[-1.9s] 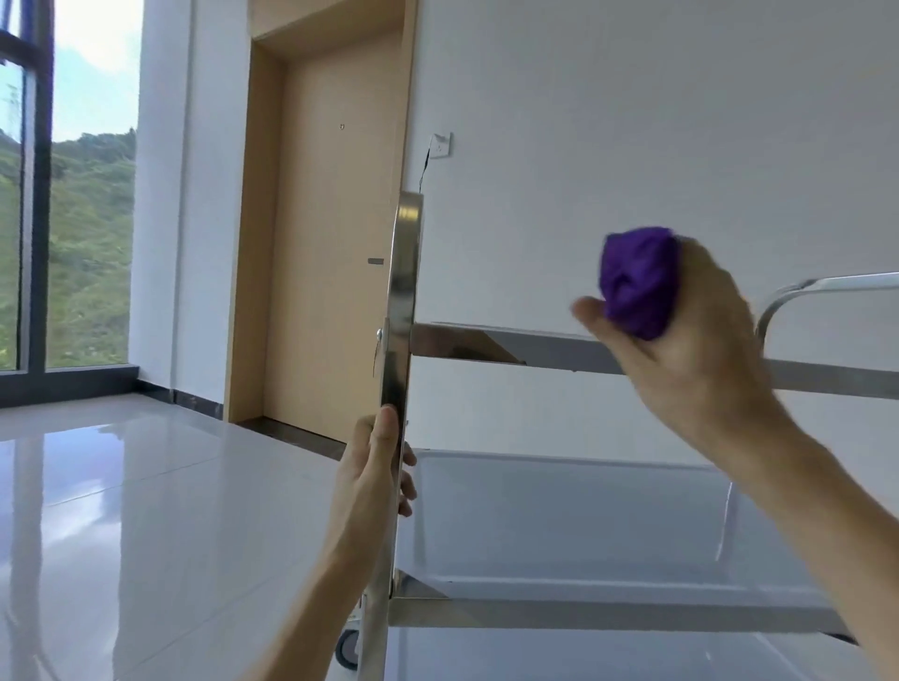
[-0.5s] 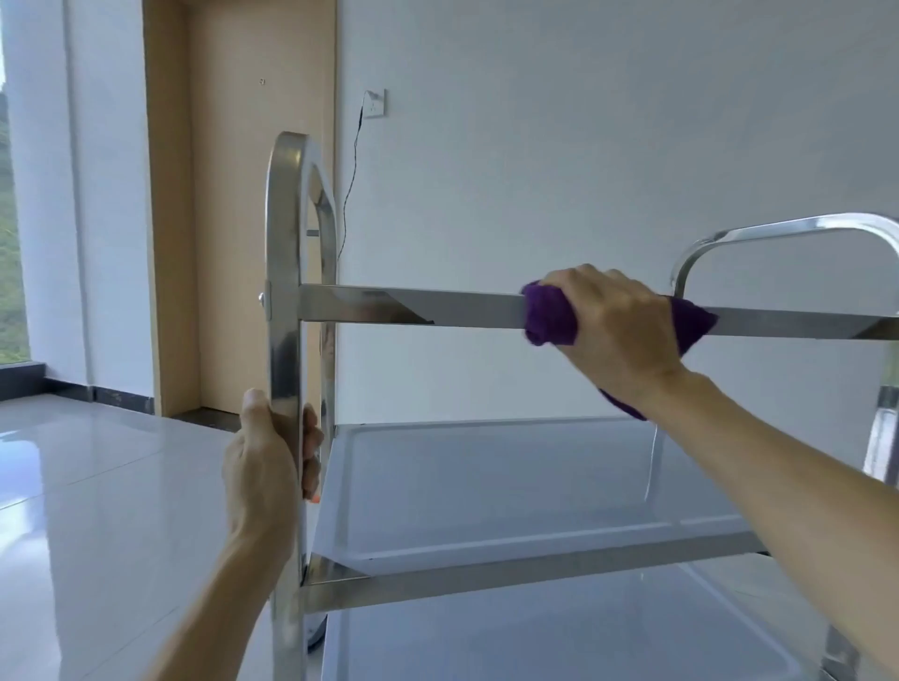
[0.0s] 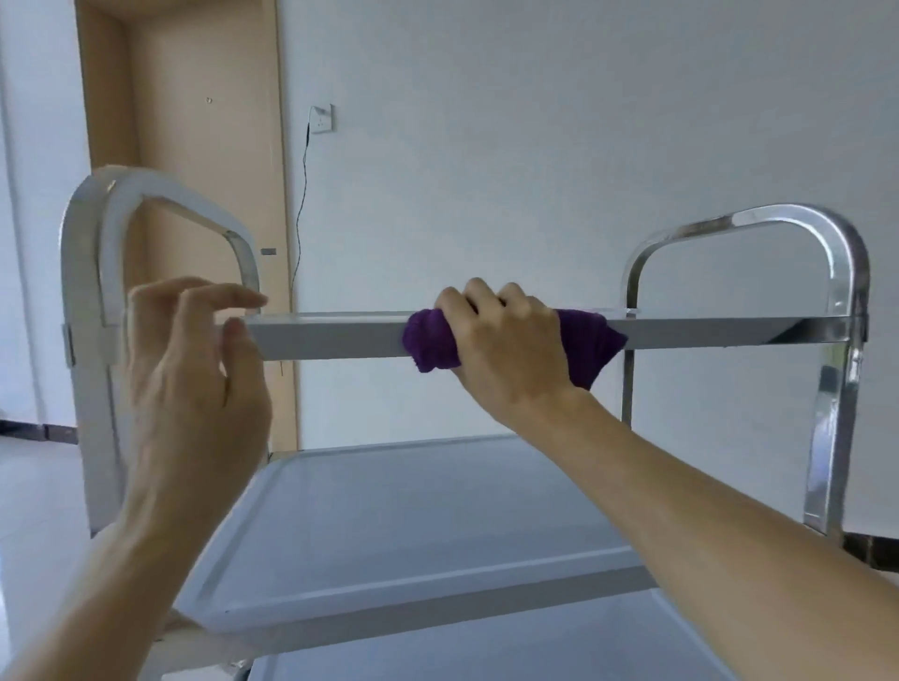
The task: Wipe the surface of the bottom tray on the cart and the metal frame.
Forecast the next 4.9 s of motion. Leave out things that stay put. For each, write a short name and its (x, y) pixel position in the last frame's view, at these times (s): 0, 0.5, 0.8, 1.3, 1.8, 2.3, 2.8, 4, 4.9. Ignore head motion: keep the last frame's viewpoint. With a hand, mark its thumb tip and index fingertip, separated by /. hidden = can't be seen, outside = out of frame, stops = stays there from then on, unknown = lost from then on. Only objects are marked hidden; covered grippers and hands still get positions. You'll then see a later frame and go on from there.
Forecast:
purple towel: (513, 341) (648, 337) (514, 343) (738, 348) (707, 345) (741, 336) (819, 354) (798, 589) outside
left hand: (216, 320)/(243, 304) (370, 308)/(382, 334) (357, 308)/(371, 334) (345, 303)/(379, 327) (538, 307)/(549, 315) (595, 287)/(598, 299) (687, 322)/(676, 329) (685, 400)/(709, 348) (677, 598)/(681, 574)
right hand: (477, 339)/(464, 315) (583, 337)/(593, 315) (454, 348)/(462, 312) (668, 335)/(678, 317) (653, 340)/(640, 311) (688, 346)/(676, 311) (785, 293)/(848, 269) (747, 540)/(800, 510) outside

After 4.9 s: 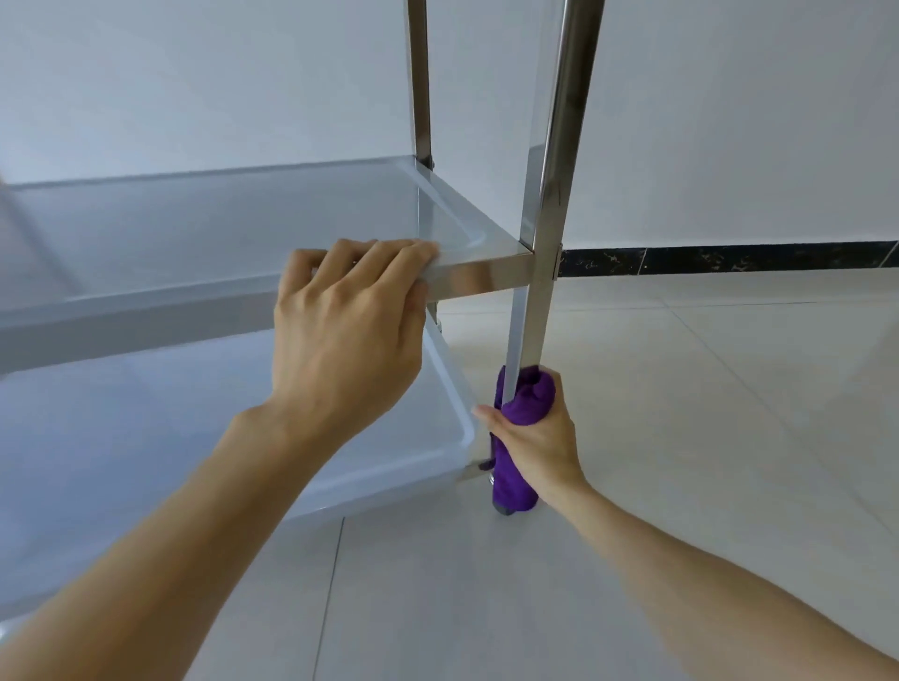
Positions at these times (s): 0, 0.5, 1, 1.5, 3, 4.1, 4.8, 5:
purple towel: (520, 428) (528, 350) (538, 506) (423, 450) (405, 477) (234, 539) outside outside
left hand: (406, 277)/(421, 253) (407, 266)/(421, 243) (361, 307)/(421, 256) (202, 511)/(226, 450) (213, 566)/(243, 507) (145, 533)/(179, 497) outside (70, 637)/(65, 540)
right hand: (473, 407)/(516, 371) (485, 328)/(528, 291) (487, 473)/(519, 440) (424, 532)/(400, 418) (400, 513)/(360, 461) (289, 593)/(277, 440) (332, 541)/(316, 446) (216, 592)/(200, 485)

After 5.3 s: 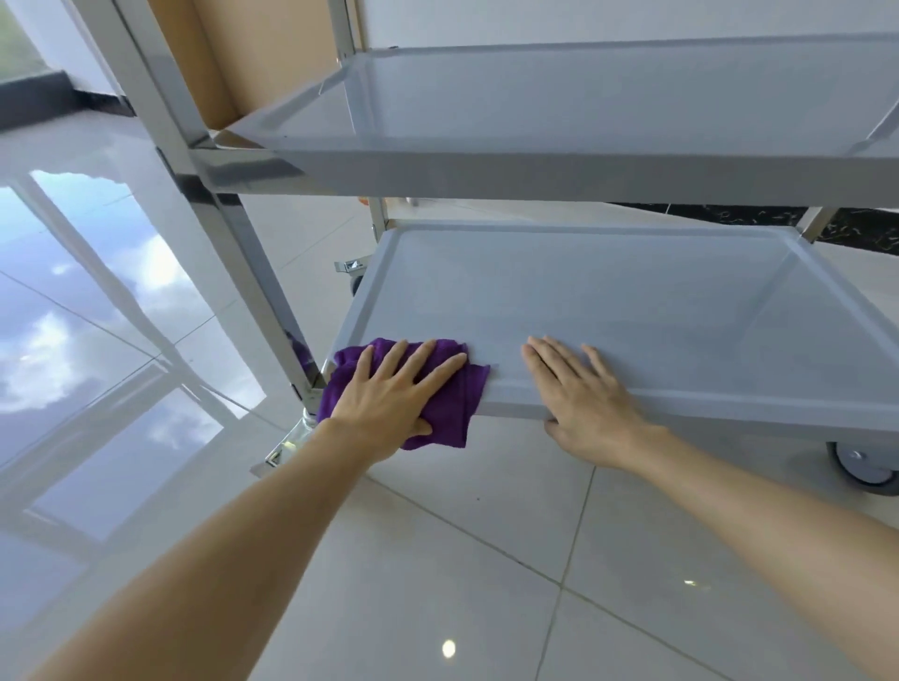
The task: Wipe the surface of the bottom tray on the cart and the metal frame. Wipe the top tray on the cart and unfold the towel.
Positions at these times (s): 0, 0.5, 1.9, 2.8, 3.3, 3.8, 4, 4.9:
purple towel: (407, 390) (318, 422) outside outside outside outside outside outside
three-tier metal cart: (597, 112) (597, 112) (597, 112) outside outside outside outside outside
left hand: (433, 421)/(455, 346) (321, 386)/(350, 389) unknown
right hand: (546, 411)/(530, 339) (533, 421)/(525, 336) outside outside outside outside outside outside

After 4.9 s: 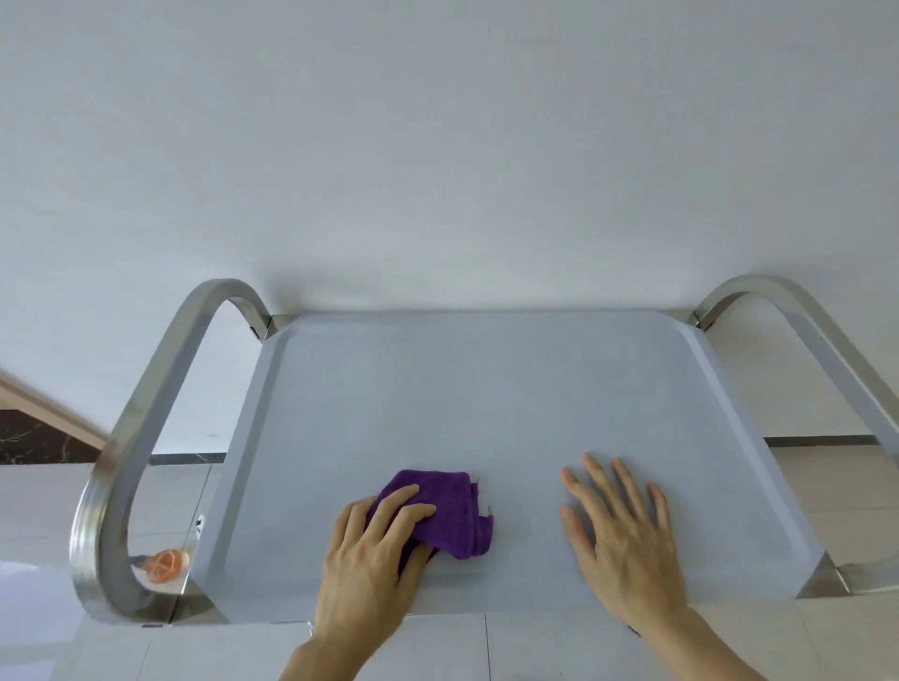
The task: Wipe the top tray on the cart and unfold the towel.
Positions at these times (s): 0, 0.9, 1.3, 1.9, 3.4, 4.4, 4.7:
purple towel: (433, 514) (387, 465) (366, 433) (294, 393) (253, 223) (158, 401) (128, 400)
left hand: (431, 543)/(431, 515) (334, 397)/(403, 415) (321, 359)/(358, 357) (233, 277)/(330, 339) (13, 286)/(15, 272) outside/(12, 485) (43, 436)/(78, 416)
right hand: (571, 509)/(571, 478) (428, 363)/(413, 422) (411, 328)/(403, 358) (282, 308)/(301, 189) (505, 72)/(483, 75) (319, 462)/(291, 453) (221, 422)/(202, 413)

